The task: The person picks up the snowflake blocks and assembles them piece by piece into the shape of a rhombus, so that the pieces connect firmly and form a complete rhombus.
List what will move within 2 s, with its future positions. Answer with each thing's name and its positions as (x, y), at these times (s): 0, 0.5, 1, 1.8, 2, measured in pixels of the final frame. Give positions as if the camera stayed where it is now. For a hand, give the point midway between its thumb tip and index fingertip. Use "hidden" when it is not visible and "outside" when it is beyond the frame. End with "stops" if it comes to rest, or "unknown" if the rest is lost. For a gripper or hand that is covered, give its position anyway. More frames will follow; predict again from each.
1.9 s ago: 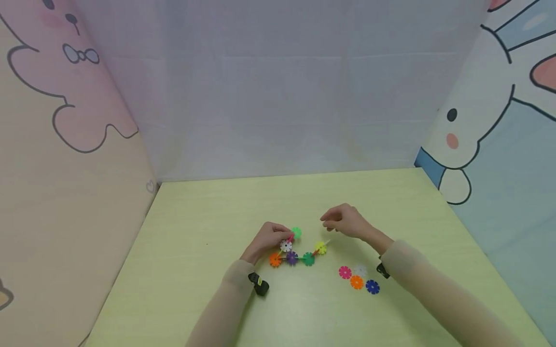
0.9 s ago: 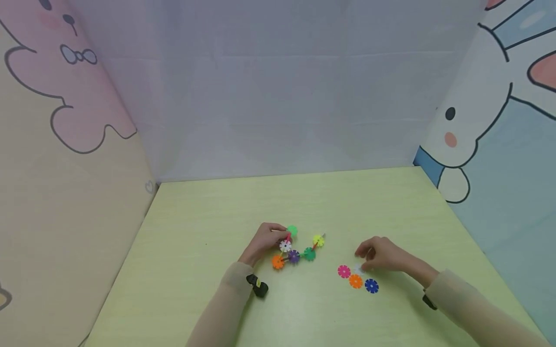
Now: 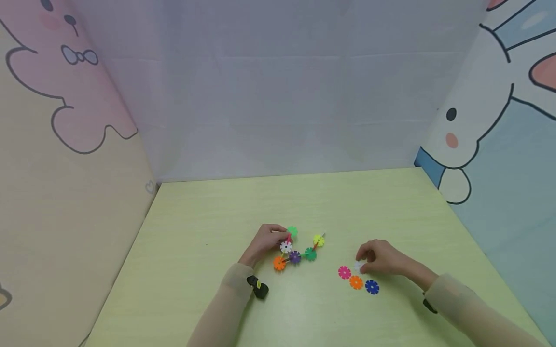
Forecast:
white snowflake block: (361, 267) (360, 267) (356, 258) (320, 219) (311, 220)
right hand: (357, 266) (357, 266) (354, 256) (317, 218) (310, 219)

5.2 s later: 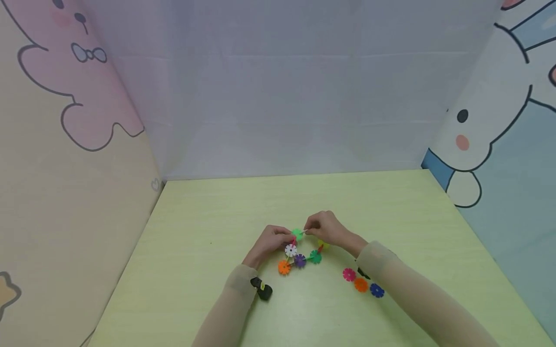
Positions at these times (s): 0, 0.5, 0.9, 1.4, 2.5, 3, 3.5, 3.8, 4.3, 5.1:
pink snowflake block: (349, 275) (349, 275) (349, 275) (349, 275) (346, 273) (346, 270) (346, 263) (341, 252) (323, 224) (308, 224)
right hand: (304, 232) (301, 232) (306, 230) (327, 231) (342, 264) (344, 271) (343, 264) (339, 250) (323, 221) (308, 220)

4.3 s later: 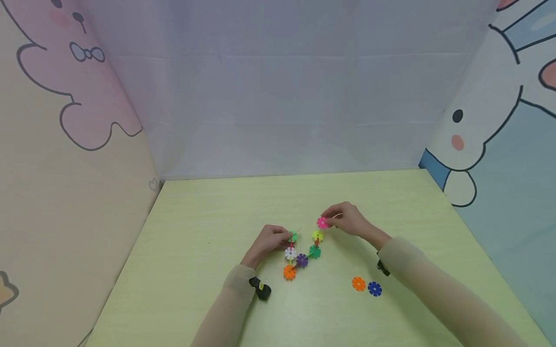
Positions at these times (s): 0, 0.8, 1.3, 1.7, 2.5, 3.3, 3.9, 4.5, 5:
pink snowflake block: (322, 223) (307, 222) (304, 225) (304, 225) (303, 227) (302, 227) (298, 229) stops
right hand: (322, 220) (306, 219) (303, 222) (304, 222) (303, 224) (301, 224) (297, 225) (296, 224) (308, 221)

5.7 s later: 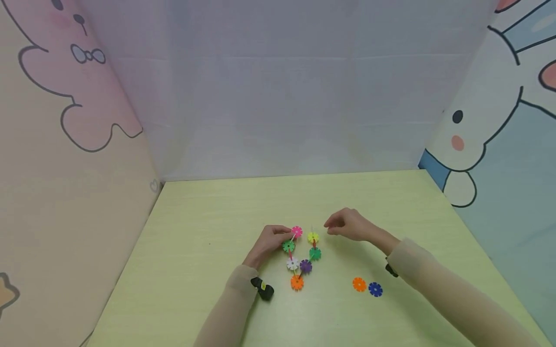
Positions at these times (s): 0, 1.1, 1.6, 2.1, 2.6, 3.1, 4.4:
orange snowflake block: (360, 284) (360, 284) (358, 282) (358, 273) (347, 254) (326, 232) (304, 226)
right hand: (326, 229) (351, 265) (354, 281) (355, 274) (344, 251) (325, 230) (303, 223)

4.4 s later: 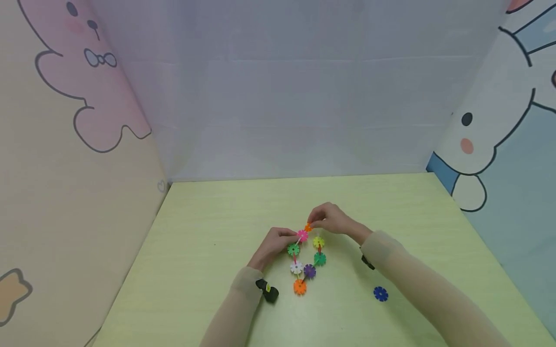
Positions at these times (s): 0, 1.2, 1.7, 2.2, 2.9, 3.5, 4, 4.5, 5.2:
right hand: (307, 225) (305, 229) (305, 230) (305, 230) (303, 232) (302, 231) (306, 229) (318, 228) (341, 244)

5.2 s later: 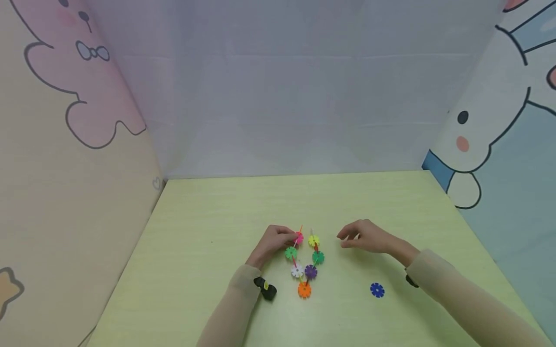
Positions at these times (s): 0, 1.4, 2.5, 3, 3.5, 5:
blue snowflake block: (377, 289) (376, 289) (350, 246) (331, 224) (317, 219) (306, 224)
right hand: (339, 242) (371, 289) (349, 242) (329, 222) (315, 215) (303, 219)

